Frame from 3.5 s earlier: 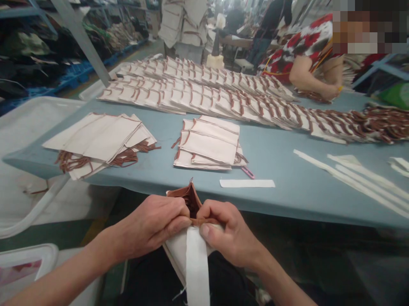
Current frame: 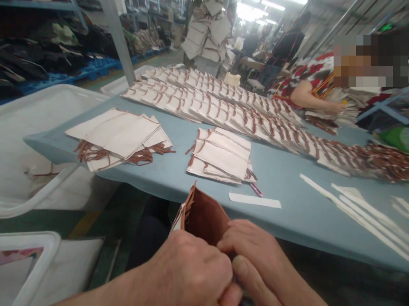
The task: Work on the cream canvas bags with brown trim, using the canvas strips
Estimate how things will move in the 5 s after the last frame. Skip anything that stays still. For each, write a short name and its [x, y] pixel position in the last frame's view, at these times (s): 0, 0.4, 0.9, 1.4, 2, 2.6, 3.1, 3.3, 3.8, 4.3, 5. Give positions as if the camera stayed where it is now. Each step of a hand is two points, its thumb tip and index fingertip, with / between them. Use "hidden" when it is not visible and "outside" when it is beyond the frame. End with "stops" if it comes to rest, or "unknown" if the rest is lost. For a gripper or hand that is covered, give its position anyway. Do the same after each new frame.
cream canvas bag with brown lining: [201, 228] [190, 272] [198, 285] outside [216, 283] [212, 265] [206, 258] [202, 262] [198, 269] [199, 266] [193, 269]
left hand: [221, 272]/[206, 304] [213, 291]/[174, 261] [178, 258]/[184, 264] [191, 260]/[195, 275] [215, 239]/[212, 257] [213, 227]/[208, 238] [203, 221]/[202, 236] [201, 225]/[201, 238] [201, 230]/[195, 243] [196, 226]/[189, 233] [196, 224]/[188, 230]

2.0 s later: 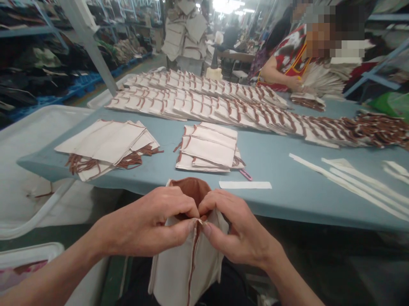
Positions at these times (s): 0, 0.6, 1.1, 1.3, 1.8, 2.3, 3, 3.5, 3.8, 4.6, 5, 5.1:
cream canvas bag with brown lining: [187, 253] [187, 241] [182, 236] [178, 240] [177, 247] [179, 245] [174, 249] [167, 260] [167, 261] [192, 248] [195, 249] [192, 243]
left hand: [188, 218]/[186, 234] [188, 209]/[185, 220] [180, 206]/[181, 219] [179, 210]/[179, 221] [179, 214]/[176, 227] [177, 212]/[169, 219] [177, 211]/[170, 217] [179, 223]/[172, 227] [174, 223]/[166, 230] [188, 206]/[176, 218] [184, 210]/[181, 223] [180, 210]/[176, 222]
right hand: [202, 221]/[203, 225] [198, 210]/[199, 212] [190, 205]/[186, 213] [188, 207]/[187, 218] [191, 213]/[192, 218] [191, 208]/[189, 211] [187, 205]/[187, 213] [189, 209]/[189, 220] [190, 212]/[188, 221] [182, 214]/[194, 210] [184, 215]/[197, 214] [188, 213]/[196, 216]

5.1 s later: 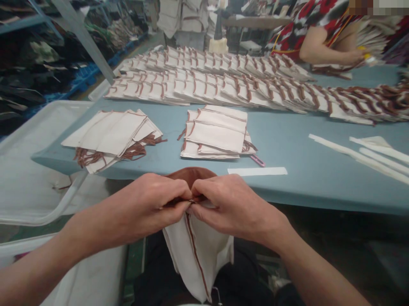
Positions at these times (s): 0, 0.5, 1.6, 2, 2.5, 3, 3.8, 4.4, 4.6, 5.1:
cream canvas bag with brown lining: [199, 238] [197, 237] [196, 240] [197, 245] [189, 239] [184, 242] [177, 247] [192, 242] [194, 242] [186, 238]
left hand: [185, 203]/[180, 215] [182, 210]/[196, 210] [196, 198]/[185, 221] [203, 206]/[185, 222] [178, 182]/[177, 219] [191, 217]/[185, 225] [182, 203]/[185, 216] [191, 207]/[203, 211] [195, 202]/[197, 209] [197, 201]/[187, 216]
right hand: [194, 205]/[202, 208] [202, 211]/[207, 214] [208, 212]/[208, 221] [193, 208]/[221, 218] [222, 203]/[235, 219] [214, 191]/[219, 202] [198, 205]/[196, 209] [211, 204]/[212, 209] [212, 208]/[211, 213] [209, 205]/[207, 213]

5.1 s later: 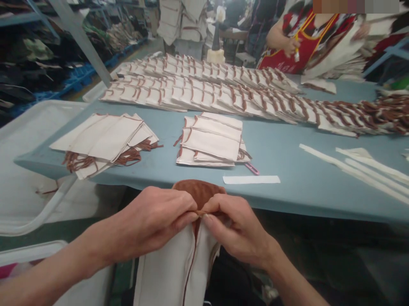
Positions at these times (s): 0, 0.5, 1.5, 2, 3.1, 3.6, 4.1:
cream canvas bag with brown lining: [180, 253] [179, 250] [161, 261] [166, 256] [182, 239] [177, 249] [169, 250]
left hand: [192, 214]/[182, 229] [198, 222]/[187, 235] [166, 214]/[156, 239] [175, 231]/[167, 236] [183, 208]/[170, 226] [186, 208]/[173, 227] [177, 213]/[170, 229]
right hand: [205, 217]/[203, 226] [201, 219]/[212, 235] [201, 203]/[200, 216] [196, 202]/[196, 215] [218, 193]/[216, 205] [185, 218]/[189, 214] [188, 209]/[186, 220]

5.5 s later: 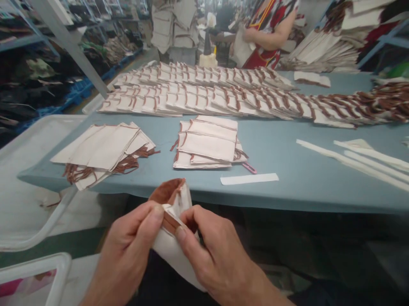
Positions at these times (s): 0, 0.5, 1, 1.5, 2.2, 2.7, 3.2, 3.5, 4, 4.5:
cream canvas bag with brown lining: [176, 234] [176, 239] [207, 220] [203, 211] [233, 218] [236, 220] [201, 230] [195, 242] [197, 243] [201, 229]
short white canvas strip: [249, 178] [249, 178] [249, 178] [251, 178] [254, 181] [241, 191] [207, 202] [205, 210] [204, 211] [213, 189]
left hand: [165, 213]/[162, 238] [169, 216]/[171, 220] [187, 195]/[187, 209] [207, 188]/[207, 188] [264, 207]/[257, 205] [230, 177]/[230, 182] [215, 199]/[219, 204] [216, 211]/[219, 213] [215, 214]/[220, 214] [220, 208]/[219, 217]
right hand: [178, 233]/[179, 239] [184, 240]/[188, 248] [222, 186]/[228, 183] [230, 177]/[230, 184] [286, 163]/[269, 167] [285, 191]/[271, 192] [257, 192]/[257, 189] [200, 220]/[198, 205] [200, 215]/[192, 205] [212, 187]/[205, 194]

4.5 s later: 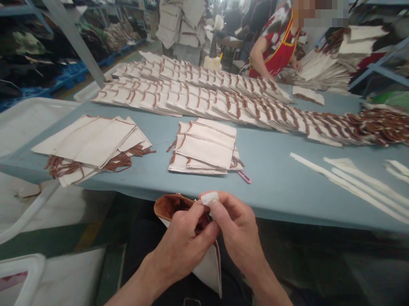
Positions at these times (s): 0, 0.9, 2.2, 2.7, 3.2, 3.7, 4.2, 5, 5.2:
cream canvas bag with brown lining: [195, 242] [180, 250] [171, 233] [175, 231] [175, 229] [170, 227] [169, 228] [167, 244] [169, 245]
short white canvas strip: [210, 199] [200, 236] [197, 232] [200, 232] [200, 232] [194, 233] [188, 247] [188, 261] [185, 249]
left hand: [216, 221]/[214, 230] [178, 235]/[181, 261] [168, 209]/[191, 223] [186, 223]/[192, 230] [185, 225]/[191, 231] [176, 231]/[182, 238] [179, 236]/[183, 248] [190, 238]/[182, 254] [184, 227]/[174, 241]
right hand: [210, 200]/[202, 206] [200, 230]/[200, 247] [192, 222]/[191, 231] [194, 222]/[193, 232] [192, 222]/[194, 230] [184, 228]/[191, 236] [184, 238]/[193, 241] [183, 232]/[183, 246] [183, 227]/[181, 244]

